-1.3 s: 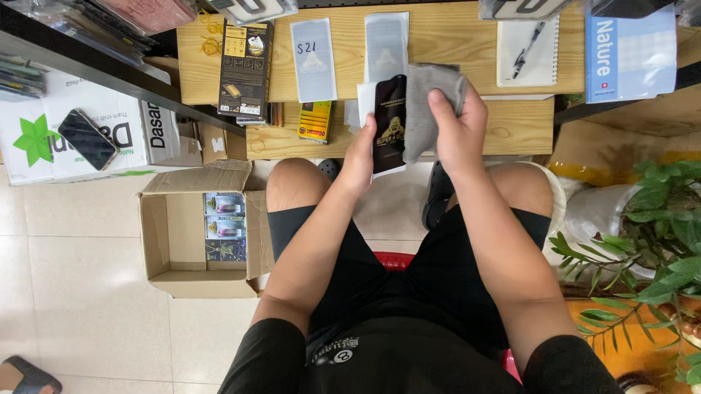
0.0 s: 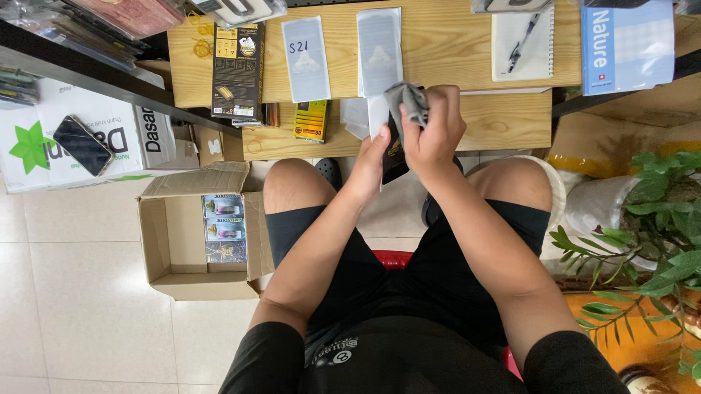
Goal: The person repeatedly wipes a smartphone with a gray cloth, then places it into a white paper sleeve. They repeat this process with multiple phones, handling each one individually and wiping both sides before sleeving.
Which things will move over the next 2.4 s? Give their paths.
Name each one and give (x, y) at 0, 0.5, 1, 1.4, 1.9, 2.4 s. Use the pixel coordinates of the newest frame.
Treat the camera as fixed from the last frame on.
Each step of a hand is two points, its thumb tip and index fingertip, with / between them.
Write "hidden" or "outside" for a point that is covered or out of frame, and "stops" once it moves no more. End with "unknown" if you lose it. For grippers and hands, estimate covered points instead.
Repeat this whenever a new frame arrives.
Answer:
gray cleaning cloth: (407, 105) (376, 126) (352, 181) (422, 84) (378, 116) (366, 170)
black phone screen glass with white paper sleeve: (389, 140) (381, 120) (356, 108) (385, 124) (359, 92) (332, 96)
left hand: (394, 116)/(402, 115) (364, 123)/(384, 123) (331, 101)/(376, 97) (367, 114)/(400, 106) (336, 108)/(372, 106) (302, 88)/(346, 73)
right hand: (406, 102)/(417, 101) (385, 117)/(381, 118) (364, 158)/(355, 168) (437, 83)/(433, 65) (360, 146)/(344, 134) (358, 183)/(353, 171)

